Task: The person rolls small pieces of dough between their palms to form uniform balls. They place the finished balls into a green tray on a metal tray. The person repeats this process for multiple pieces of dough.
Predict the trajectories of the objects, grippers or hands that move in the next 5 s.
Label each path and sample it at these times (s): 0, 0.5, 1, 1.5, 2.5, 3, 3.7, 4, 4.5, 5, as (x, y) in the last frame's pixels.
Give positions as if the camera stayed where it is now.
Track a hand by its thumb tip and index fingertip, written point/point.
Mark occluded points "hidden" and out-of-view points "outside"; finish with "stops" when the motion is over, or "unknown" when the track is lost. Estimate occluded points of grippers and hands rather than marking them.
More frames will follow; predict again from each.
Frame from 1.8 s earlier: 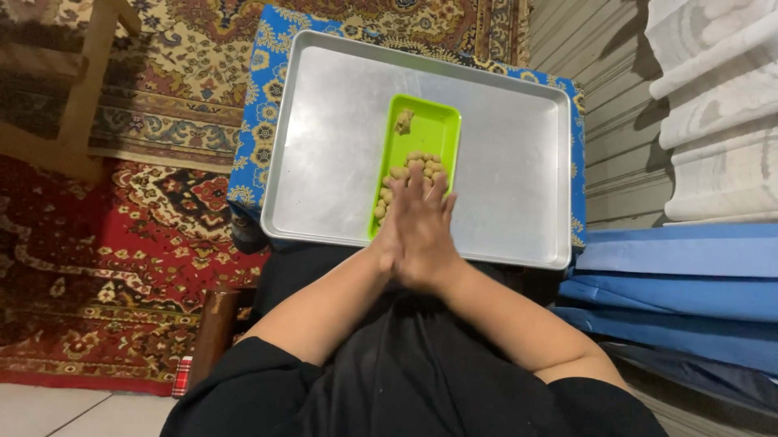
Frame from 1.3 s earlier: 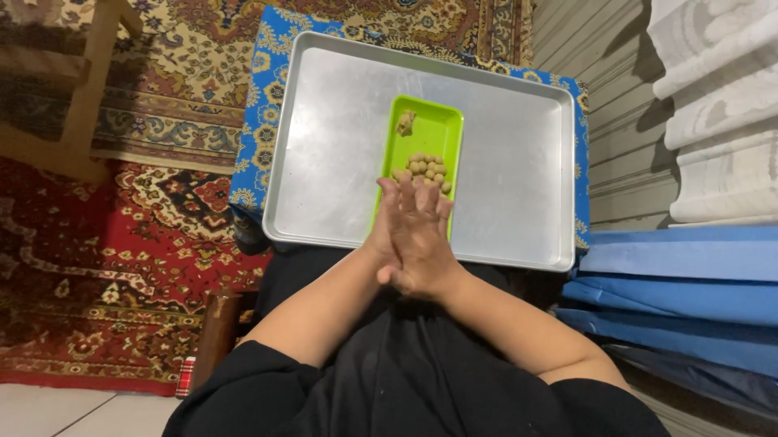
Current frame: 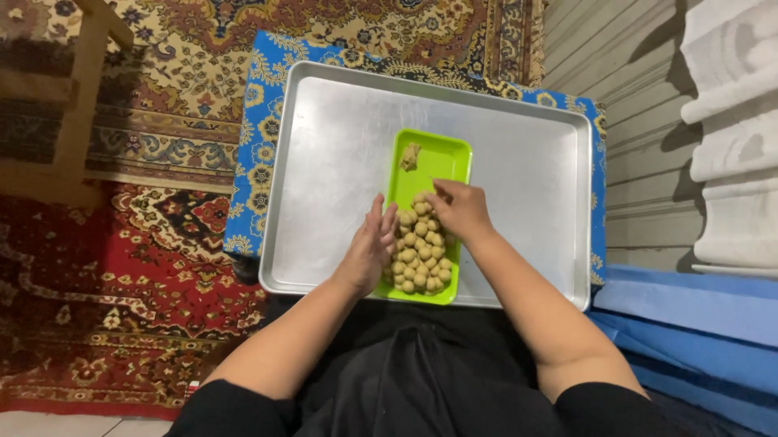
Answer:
small tan dough ball: hidden (410, 163) (411, 161) (396, 202) hidden hidden hidden hidden hidden hidden
left hand: (369, 211)/(378, 197) (337, 202)/(366, 197) (347, 199)/(377, 196) (338, 192)/(364, 193) (326, 198)/(384, 198) (353, 206)/(392, 187) (342, 203)/(377, 199) (354, 197)/(386, 198) (383, 214)/(408, 219) (327, 249)/(355, 182)
right hand: (425, 196)/(433, 179) (410, 171)/(418, 166) (414, 168)/(425, 174) (415, 219)/(396, 198) (332, 291)/(334, 216) (331, 287)/(354, 216) (345, 231)/(365, 183) (339, 252)/(366, 200) (351, 224)/(371, 177) (325, 303)/(343, 226)

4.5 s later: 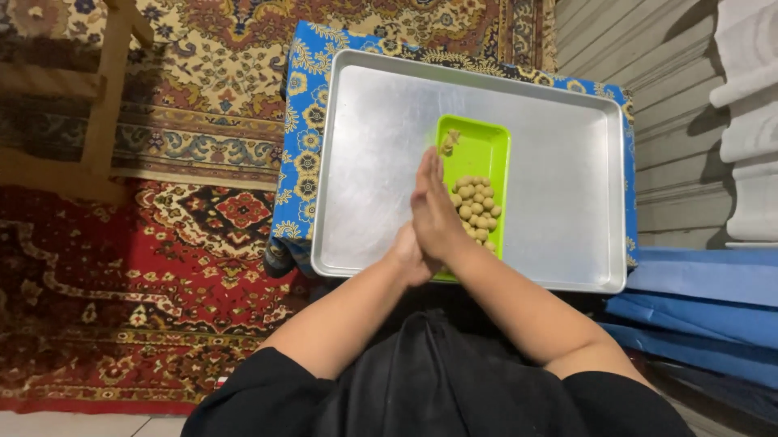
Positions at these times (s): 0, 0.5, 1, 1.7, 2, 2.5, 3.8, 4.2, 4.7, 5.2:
left hand: (423, 202)/(447, 206) (392, 229)/(408, 166) (390, 197)/(420, 171) (412, 192)/(443, 192) (419, 180)/(449, 178) (429, 194)/(453, 159) (401, 195)/(429, 174) (397, 202)/(429, 155) (385, 234)/(414, 187) (385, 186)/(431, 188)
right hand: (408, 206)/(426, 160) (390, 283)/(403, 207) (393, 270)/(412, 204) (415, 206)/(433, 156) (415, 208)/(432, 161) (399, 223)/(424, 179) (402, 236)/(428, 170) (426, 190)/(457, 146) (418, 201)/(449, 150) (421, 215)/(448, 160)

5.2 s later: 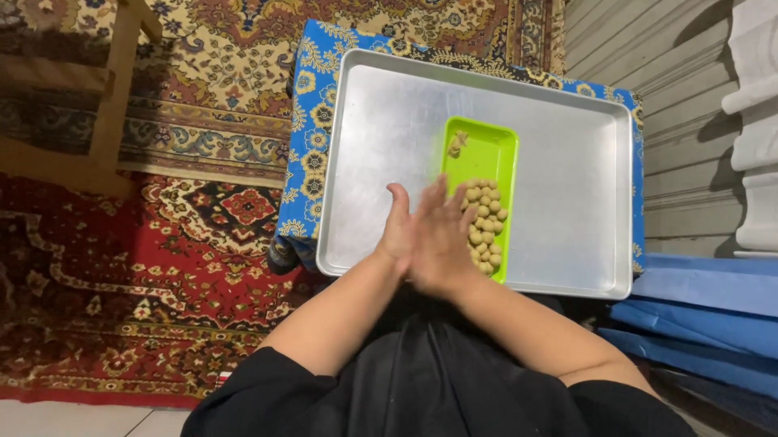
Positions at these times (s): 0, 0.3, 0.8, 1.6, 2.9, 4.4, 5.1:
left hand: (388, 187)/(434, 190) (397, 186)/(462, 181) (383, 247)/(421, 187) (398, 187)/(452, 186) (381, 190)/(438, 164) (391, 189)/(450, 172) (380, 182)/(448, 170)
right hand: (424, 217)/(451, 162) (397, 230)/(423, 177) (405, 230)/(434, 175) (394, 229)/(414, 176) (381, 287)/(404, 200) (421, 221)/(454, 169) (407, 248)/(430, 173)

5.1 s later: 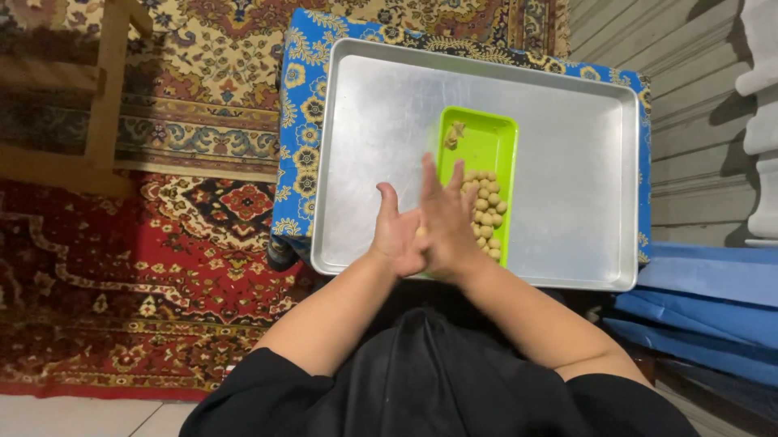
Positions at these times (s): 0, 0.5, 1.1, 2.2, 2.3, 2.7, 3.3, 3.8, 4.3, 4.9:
left hand: (376, 177)/(446, 162) (375, 179)/(446, 178) (393, 189)/(465, 197) (381, 190)/(442, 177) (380, 183)/(449, 172) (383, 182)/(449, 170) (386, 185)/(450, 180) (381, 187)/(452, 193) (377, 185)/(423, 183) (400, 182)/(413, 184)
right hand: (404, 245)/(427, 166) (398, 256)/(412, 191) (407, 216)/(437, 153) (387, 277)/(415, 195) (406, 237)/(444, 173) (397, 258)/(432, 182) (408, 218)/(443, 154) (404, 223)/(421, 156) (424, 237)/(423, 221) (450, 152)/(454, 136)

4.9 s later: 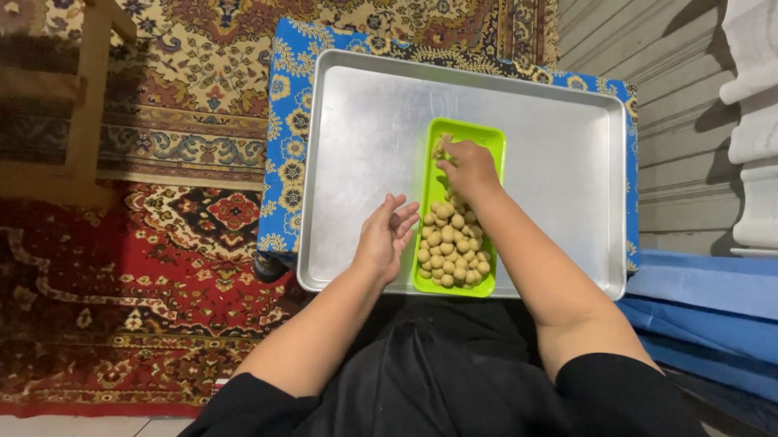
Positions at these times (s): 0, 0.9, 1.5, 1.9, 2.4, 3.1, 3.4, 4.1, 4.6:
small tan dough piece: hidden (448, 155) (427, 194) (407, 230) hidden hidden hidden hidden hidden
left hand: (389, 196)/(403, 197) (390, 200)/(406, 201) (389, 200)/(405, 200) (384, 186)/(410, 187) (364, 193)/(430, 196) (402, 197)/(434, 168) (386, 182)/(430, 165) (367, 196)/(412, 186) (372, 196)/(428, 186)
right hand: (441, 163)/(444, 147) (442, 170)/(450, 151) (441, 171)/(447, 167) (412, 233)/(403, 219) (380, 256)/(378, 183) (380, 273)/(406, 197) (370, 268)/(423, 180) (363, 309)/(393, 212) (406, 208)/(441, 159)

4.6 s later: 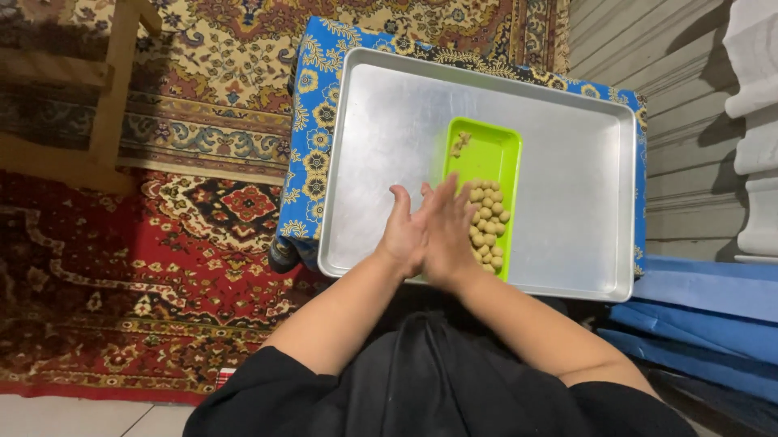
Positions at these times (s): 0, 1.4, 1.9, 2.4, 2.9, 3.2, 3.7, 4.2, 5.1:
left hand: (393, 186)/(445, 179) (398, 195)/(458, 182) (397, 215)/(460, 195) (392, 191)/(436, 175) (389, 189)/(438, 182) (399, 180)/(455, 151) (397, 194)/(438, 173) (400, 177)/(459, 154) (392, 188)/(450, 166)
right hand: (424, 199)/(461, 153) (424, 219)/(464, 161) (410, 215)/(462, 157) (399, 252)/(444, 185) (393, 277)/(421, 197) (402, 255)/(437, 183) (427, 213)/(461, 160) (384, 271)/(419, 195) (394, 281)/(421, 201)

